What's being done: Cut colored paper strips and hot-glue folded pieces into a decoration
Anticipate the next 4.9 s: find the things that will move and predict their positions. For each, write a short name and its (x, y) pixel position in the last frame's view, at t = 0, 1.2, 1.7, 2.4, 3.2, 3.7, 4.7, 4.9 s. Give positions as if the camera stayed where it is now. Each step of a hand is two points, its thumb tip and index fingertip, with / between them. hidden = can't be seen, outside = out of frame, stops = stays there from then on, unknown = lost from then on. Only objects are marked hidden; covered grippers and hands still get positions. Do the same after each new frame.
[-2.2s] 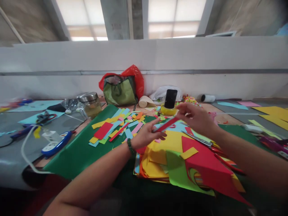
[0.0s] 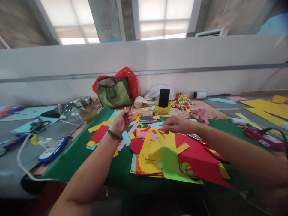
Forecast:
large red paper sheet with cutouts: (199, 159) (199, 159) (199, 159) (199, 159) (199, 159) (199, 159) (192, 156) (189, 155)
left hand: (127, 109)/(126, 112) (145, 118)/(146, 118) (150, 113)/(144, 121) (140, 89)/(138, 95) (169, 118)/(166, 118) (183, 119)/(184, 115) (175, 148)/(171, 135) (176, 189)/(179, 154)
right hand: (159, 129)/(169, 134) (171, 116)/(166, 115) (208, 144)/(202, 138) (156, 118)/(157, 115) (175, 107)/(177, 106) (177, 109)/(178, 108) (203, 186)/(191, 150) (199, 184)/(187, 149)

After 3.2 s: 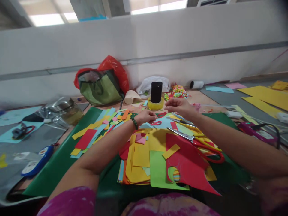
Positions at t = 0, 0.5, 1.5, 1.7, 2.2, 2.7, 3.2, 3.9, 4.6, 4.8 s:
pink paper strip: hidden hidden (138, 138) (138, 138) (138, 138) (138, 138) (138, 138) (134, 135) (150, 129) (148, 126)
large red paper sheet with cutouts: (187, 161) (187, 161) (182, 158) (179, 156) (178, 155) (173, 148) (173, 150) (174, 153) stops
light green paper sheet: (161, 171) (161, 171) (161, 171) (165, 173) (160, 163) (162, 170) (161, 165) stops
left hand: (160, 119)/(156, 119) (173, 122)/(174, 116) (162, 156)/(160, 139) (162, 196)/(168, 157) (162, 184)/(164, 158) (157, 164)/(153, 151) (121, 144)/(119, 150) (129, 129)/(127, 131) (150, 130)/(144, 133) (147, 125)/(144, 130)
right hand: (164, 109)/(167, 106) (165, 112)/(167, 110) (189, 190)/(180, 151) (186, 187)/(177, 150) (196, 144)/(197, 143) (178, 166)/(171, 155) (162, 152)/(164, 153) (145, 136)/(140, 134) (153, 127)/(151, 118) (154, 126)/(152, 116)

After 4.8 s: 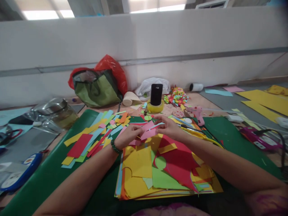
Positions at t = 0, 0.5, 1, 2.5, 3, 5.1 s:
pink hot glue gun: (197, 113) (197, 113) (197, 113) (197, 113) (197, 113) (189, 146)
pink paper strip: (148, 130) (154, 130) (162, 140) (163, 148) (167, 152) (165, 151)
left hand: (148, 130)/(144, 136) (153, 134)/(153, 138) (164, 144)/(164, 152) (168, 146)/(164, 153) (165, 157)/(166, 155) (160, 155)/(163, 155)
right hand: (156, 132)/(153, 120) (160, 136)/(154, 139) (166, 142)/(168, 145) (168, 150)/(167, 147) (173, 156)/(168, 152) (186, 154)/(179, 151)

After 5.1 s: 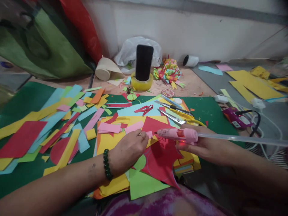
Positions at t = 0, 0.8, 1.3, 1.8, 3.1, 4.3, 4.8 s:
pink hot glue gun: (179, 135) (171, 134) (175, 136) (200, 91) (199, 97) stops
left hand: (143, 142)/(147, 141) (142, 142)/(146, 142) (141, 142)/(145, 144) (140, 137)/(143, 135) (152, 136)/(148, 139) (153, 137)/(150, 143) (154, 137)/(151, 144)
right hand: (174, 145)/(166, 138) (168, 143)/(159, 136) (171, 146)/(161, 139) (190, 96)/(188, 101) (151, 135)/(157, 136) (150, 135)/(157, 132) (151, 136)/(156, 132)

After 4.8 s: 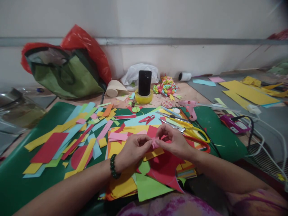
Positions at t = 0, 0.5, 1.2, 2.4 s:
pink paper strip: (138, 135) (138, 135) (138, 135) (140, 126)
left hand: (156, 141)/(154, 149) (152, 142)/(151, 147) (122, 138)/(125, 134) (143, 130)/(136, 131)
right hand: (154, 140)/(158, 137) (165, 126)/(167, 121) (155, 136)/(151, 127) (163, 136)/(161, 138)

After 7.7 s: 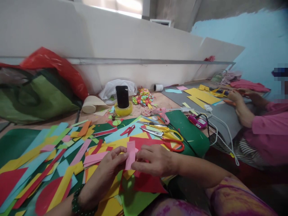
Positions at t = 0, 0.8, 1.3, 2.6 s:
pink paper strip: (131, 155) (135, 154) (135, 154) (135, 159)
left hand: (135, 156)/(127, 157) (138, 156)/(133, 160) (139, 158)/(135, 163) (137, 157)/(134, 162)
right hand: (137, 166)/(133, 167) (135, 154)/(141, 154) (136, 151)/(142, 151) (133, 158)/(139, 152)

